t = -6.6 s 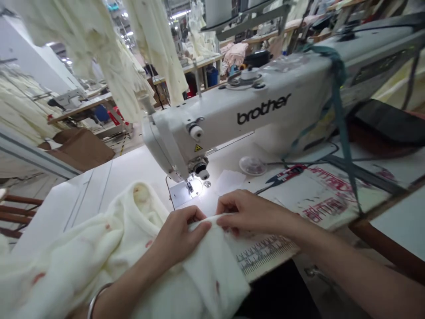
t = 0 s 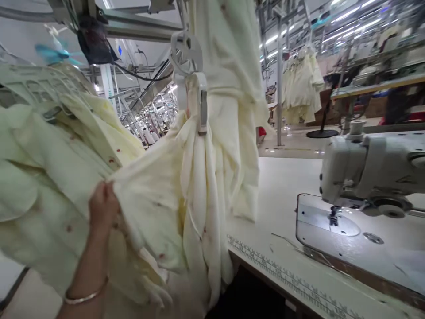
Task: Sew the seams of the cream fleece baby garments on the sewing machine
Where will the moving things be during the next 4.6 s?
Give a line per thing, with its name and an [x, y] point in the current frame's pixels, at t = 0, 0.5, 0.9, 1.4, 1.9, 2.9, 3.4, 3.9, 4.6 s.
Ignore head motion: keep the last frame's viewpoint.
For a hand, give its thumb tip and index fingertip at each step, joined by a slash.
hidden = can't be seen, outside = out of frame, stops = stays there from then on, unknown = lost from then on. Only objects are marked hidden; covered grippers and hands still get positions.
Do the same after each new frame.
cream fleece baby garment: hidden [122, 218] [143, 219] [189, 218] [171, 247] [221, 228] [242, 217] [260, 204] [262, 208]

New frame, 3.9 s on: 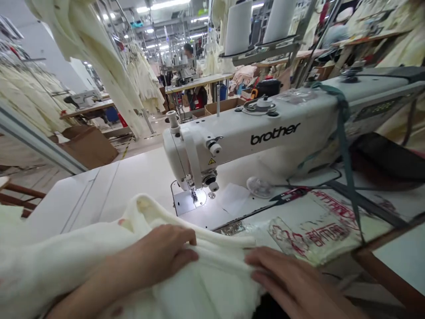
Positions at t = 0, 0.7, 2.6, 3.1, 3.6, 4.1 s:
cream fleece baby garment: [133, 261] [139, 260] hidden hidden [144, 251] [144, 249]
left hand: [195, 257]/[194, 255] [233, 250]/[226, 239] unknown
right hand: [261, 266]/[247, 266] [251, 237]/[249, 242] unknown

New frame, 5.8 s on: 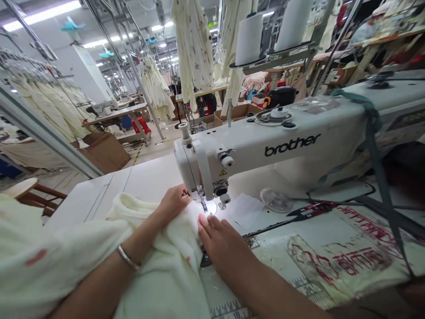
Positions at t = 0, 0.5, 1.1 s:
cream fleece baby garment: [139, 261] outside outside
left hand: [186, 197]/[187, 200] [187, 306]/[185, 312] [199, 285]/[201, 284]
right hand: [212, 240]/[199, 226] [215, 308]/outside [234, 296]/[219, 296]

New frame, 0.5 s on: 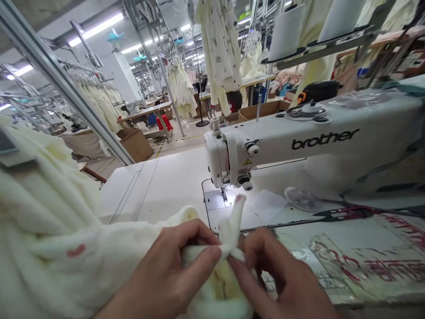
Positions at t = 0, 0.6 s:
cream fleece baby garment: [126, 261] [129, 272]
left hand: [216, 247]/[213, 256] [225, 240]/[225, 243]
right hand: [237, 255]/[251, 271] [254, 248]/[241, 248]

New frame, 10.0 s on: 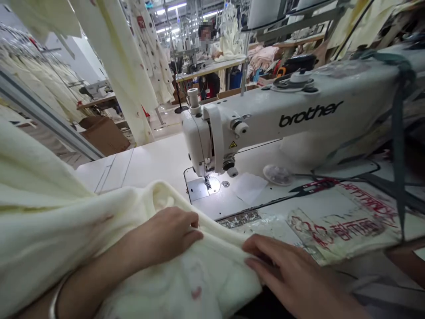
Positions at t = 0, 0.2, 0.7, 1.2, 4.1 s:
cream fleece baby garment: [126, 239] [128, 243] [138, 239] [153, 232] [139, 226]
left hand: [200, 234]/[194, 237] [206, 232]/[196, 234] [240, 243]/[233, 233] [242, 232]/[232, 230] [202, 183]/[201, 185]
right hand: [257, 255]/[250, 262] [259, 244]/[256, 248] [263, 236]/[256, 238] [251, 229]/[253, 225] unknown

